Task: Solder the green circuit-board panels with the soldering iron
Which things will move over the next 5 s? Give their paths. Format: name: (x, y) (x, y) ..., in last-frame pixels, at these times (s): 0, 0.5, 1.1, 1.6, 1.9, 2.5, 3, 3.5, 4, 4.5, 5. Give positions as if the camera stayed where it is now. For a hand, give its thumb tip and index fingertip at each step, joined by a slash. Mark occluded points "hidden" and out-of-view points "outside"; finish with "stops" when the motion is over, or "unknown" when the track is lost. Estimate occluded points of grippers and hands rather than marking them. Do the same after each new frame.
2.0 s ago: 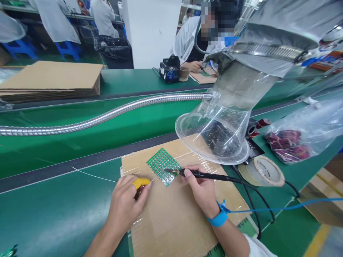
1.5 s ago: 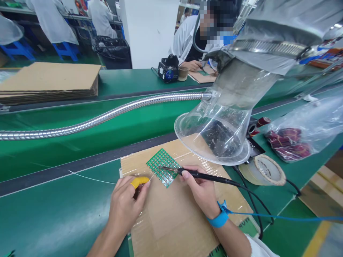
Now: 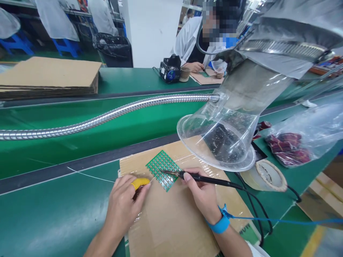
black soldering iron: (200, 178) (199, 179) (197, 179) (197, 178) (198, 178) (196, 173) (194, 173) (194, 173) (195, 172) (196, 173) (193, 172)
thin silver solder wire: (109, 181) (108, 183) (108, 183) (108, 184) (107, 183) (105, 178) (107, 177) (107, 176) (106, 173) stops
left hand: (148, 185)/(147, 187) (147, 181)/(145, 184) (147, 181)/(146, 184) (148, 179)/(148, 180) (146, 178)/(146, 180) (145, 176)/(143, 179) (147, 175)/(146, 177) (147, 174)/(146, 176) (141, 175)/(144, 173) (142, 176)/(146, 172) (142, 174)/(142, 173)
right hand: (185, 172)/(184, 173) (182, 174)/(182, 170) (180, 174)/(180, 171) (180, 175)/(179, 170) (183, 174)/(182, 170) (182, 167)/(182, 169) (179, 168)/(179, 169) (178, 168)/(178, 168) (180, 166)/(179, 166) (180, 167)/(179, 170) (177, 167)/(176, 166)

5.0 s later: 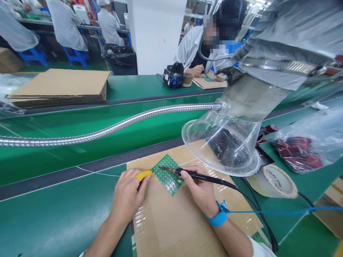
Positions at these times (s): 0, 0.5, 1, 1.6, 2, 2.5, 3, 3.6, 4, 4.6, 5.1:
black soldering iron: (198, 176) (198, 175) (200, 174) (201, 174) (200, 175) (200, 175) (207, 174) (204, 177) (203, 176) (207, 176) (206, 178)
thin silver solder wire: (115, 176) (115, 177) (112, 181) (116, 178) (116, 179) (116, 180) (113, 188) (117, 185) (116, 187) (115, 192) (116, 188)
left hand: (148, 177)/(149, 176) (149, 175)/(150, 175) (149, 174)/(148, 174) (152, 174)/(152, 174) (153, 173)/(152, 173) (153, 172)/(152, 173) (153, 175)/(145, 182) (154, 175)/(150, 182) (154, 175)/(151, 177) (156, 175)/(146, 183) (158, 178)/(147, 186)
right hand: (182, 170)/(182, 170) (181, 170)/(181, 169) (184, 169)/(183, 167) (185, 169)/(183, 168) (184, 169)/(182, 168) (183, 169)/(181, 168) (192, 168)/(188, 169) (188, 171)/(185, 171) (188, 171)/(185, 170) (192, 169)/(189, 170) (191, 172)/(189, 173)

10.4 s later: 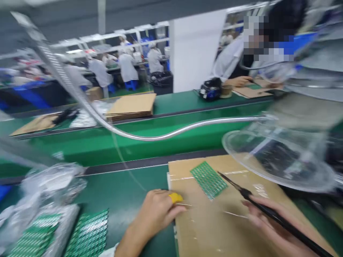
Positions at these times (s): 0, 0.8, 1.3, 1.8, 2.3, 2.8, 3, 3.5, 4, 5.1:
black soldering iron: hidden (278, 195) (280, 210) (284, 217) (277, 216) (277, 218) (279, 217) (274, 214) (272, 214) (265, 201)
thin silver solder wire: (140, 186) (160, 204) (164, 204) (168, 204) (168, 203) (167, 203) (168, 204) (167, 201) (168, 201) (166, 195)
left hand: (188, 211)/(178, 210) (196, 196)/(193, 200) (199, 200)/(201, 199) (202, 200)/(199, 207) (203, 200)/(198, 209) (201, 199)/(196, 203) (202, 198)/(197, 201) (201, 197)/(195, 204) (202, 194)/(197, 200) (198, 190)/(195, 198)

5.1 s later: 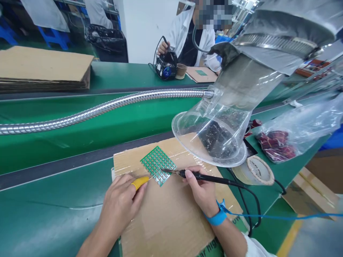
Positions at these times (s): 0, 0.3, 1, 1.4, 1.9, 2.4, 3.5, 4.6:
black soldering iron: (201, 176) (202, 176) (200, 176) (199, 176) (199, 175) (196, 173) (198, 173) (213, 180)
thin silver solder wire: (99, 206) (101, 206) (100, 206) (102, 205) (101, 206) (101, 204) (99, 201) (109, 215)
left hand: (144, 183)/(141, 192) (147, 181)/(144, 189) (146, 180)/(142, 186) (148, 179)/(142, 187) (147, 178)/(141, 186) (146, 176)/(138, 189) (143, 173)/(135, 187) (155, 191)/(155, 194)
right hand: (186, 169)/(185, 172) (186, 169)/(184, 172) (184, 170)/(184, 168) (182, 171)/(181, 168) (183, 171)/(181, 167) (181, 169)/(180, 165) (184, 168)/(182, 164) (200, 173)/(197, 174)

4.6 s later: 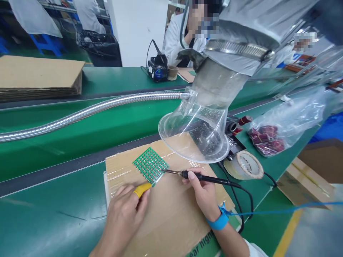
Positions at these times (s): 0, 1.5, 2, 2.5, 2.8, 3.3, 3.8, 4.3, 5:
black soldering iron: (203, 178) (199, 180) (198, 180) (199, 177) (199, 178) (198, 176) (195, 177) (195, 178) (194, 170)
thin silver solder wire: (101, 218) (102, 217) (103, 217) (101, 208) (101, 202) (100, 206) (101, 206) (101, 206) (99, 196)
left hand: (147, 191)/(147, 195) (147, 187)/(145, 192) (148, 185)/(144, 193) (145, 181)/(140, 189) (146, 182)/(140, 192) (144, 180)/(139, 190) (145, 180)/(138, 193) (145, 178)/(139, 192) (142, 177)/(138, 183)
right hand: (190, 171)/(188, 173) (183, 175)/(183, 172) (182, 176)/(181, 172) (185, 171)/(184, 169) (183, 171)/(183, 172) (184, 171)/(183, 169) (179, 174)/(179, 169) (178, 175)/(178, 169) (179, 163)/(178, 163)

